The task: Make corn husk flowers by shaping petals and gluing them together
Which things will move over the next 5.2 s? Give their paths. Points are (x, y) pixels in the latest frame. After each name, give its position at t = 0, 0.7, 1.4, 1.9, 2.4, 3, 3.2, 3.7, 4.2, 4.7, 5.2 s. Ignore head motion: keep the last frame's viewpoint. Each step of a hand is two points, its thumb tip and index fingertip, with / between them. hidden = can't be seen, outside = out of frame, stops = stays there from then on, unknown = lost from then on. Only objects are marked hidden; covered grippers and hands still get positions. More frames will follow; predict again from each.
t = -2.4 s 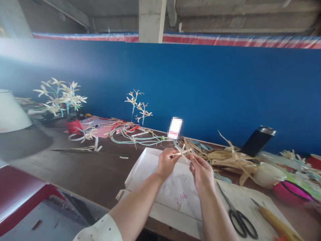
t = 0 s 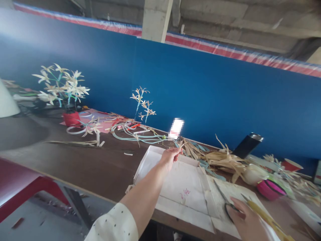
pale corn husk flower on a thin stem: (181, 147) (183, 147) (190, 150) (196, 155) (197, 158) (198, 159) (198, 159) (197, 158) (191, 153) stops
black-handled scissors: (227, 203) (227, 203) (215, 189) (211, 187) (216, 194) (217, 196) (217, 195) (217, 195) (210, 186) stops
left hand: (182, 148)/(182, 149) (184, 150)/(183, 152) (188, 154)/(187, 152) (193, 159)/(192, 158) (194, 160)/(194, 160) (195, 160)/(195, 160) (196, 161)/(196, 160) (195, 161)/(195, 160) (189, 155)/(189, 154) stops
right hand: (228, 204)/(226, 198) (233, 215)/(228, 206) (220, 200)/(213, 187) (213, 191)/(204, 181) (216, 199)/(207, 187) (217, 200)/(209, 187) (218, 200)/(209, 188) (217, 200)/(209, 188) (212, 192)/(204, 180) (211, 193)/(204, 181) (209, 188)/(203, 179)

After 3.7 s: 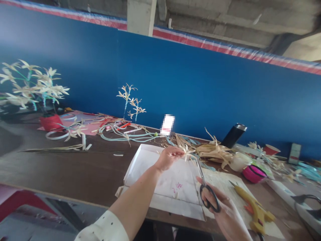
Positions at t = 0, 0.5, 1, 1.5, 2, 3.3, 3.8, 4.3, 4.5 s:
pale corn husk flower on a thin stem: (187, 153) (181, 148) (181, 148) (183, 148) (184, 149) (185, 150) (185, 150) (183, 148) (181, 146)
black-handled scissors: (205, 186) (199, 178) (199, 178) (199, 177) (192, 169) (192, 167) (193, 167) (205, 189) (205, 188)
left hand: (185, 155)/(185, 155) (179, 150)/(180, 149) stops
right hand: (206, 190)/(199, 180) (201, 183)/(194, 173) (201, 184)/(195, 174) (199, 180)/(193, 171) (191, 172)/(187, 166) (191, 169)/(188, 164) (192, 168)/(191, 164) (207, 195)/(212, 197) (207, 192)/(209, 195)

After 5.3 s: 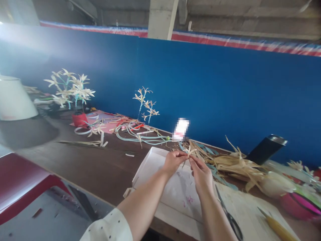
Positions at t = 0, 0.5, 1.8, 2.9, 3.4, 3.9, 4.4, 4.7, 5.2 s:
pale corn husk flower on a thin stem: (189, 153) (195, 156) (196, 157) (195, 154) (180, 139) (155, 124) (131, 130) (128, 130) (125, 131)
left hand: (189, 157)/(188, 156) (193, 163)/(192, 159) (196, 165)/(194, 164) (192, 163)/(190, 162) (177, 142)/(176, 142) (151, 131)/(152, 130) (131, 135)/(130, 136) (129, 137)/(127, 137) (127, 139)/(126, 139)
right hand: (191, 158)/(190, 156) (194, 160)/(194, 158) (196, 160)/(196, 164) (194, 160)/(196, 155) (193, 161)/(191, 159) (189, 163)/(186, 161) (188, 164)/(185, 162) stops

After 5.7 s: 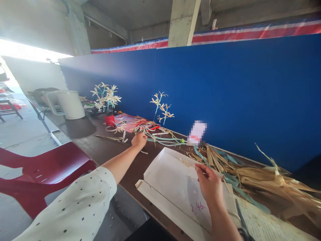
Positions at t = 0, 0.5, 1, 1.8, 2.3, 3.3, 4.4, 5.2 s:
pale corn husk flower on a thin stem: (154, 139) (155, 137) (161, 133) (155, 134) stops
left hand: (147, 137)/(146, 138) (156, 144)/(154, 144) (158, 137)/(157, 138) (157, 138)/(155, 140) (156, 140)/(154, 142) outside/(202, 223) (262, 215)/(286, 222) (184, 156)/(186, 159)
right hand: (198, 167)/(196, 166) (197, 167)/(196, 166) (197, 167)/(196, 166) (196, 167)/(195, 166) (197, 167)/(195, 166) (199, 167)/(198, 166) (205, 167)/(204, 165) (231, 167)/(228, 171)

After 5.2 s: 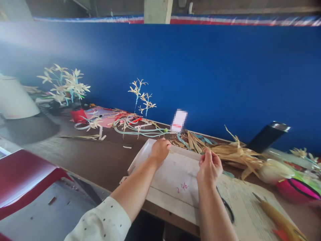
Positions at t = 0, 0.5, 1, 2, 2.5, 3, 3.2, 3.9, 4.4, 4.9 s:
small thin corn husk strip: hidden hidden hidden hidden hidden hidden hidden hidden (188, 149) (188, 156)
left hand: (169, 145)/(170, 147) (170, 146)/(171, 148) (162, 142)/(162, 144) (158, 140)/(157, 141) unknown
right hand: (209, 149)/(206, 152) (205, 147)/(205, 154) (197, 149)/(198, 154) (189, 150)/(189, 156) (193, 150)/(193, 156) (193, 150)/(192, 156) (192, 150)/(191, 155) (190, 149)/(190, 155) unknown

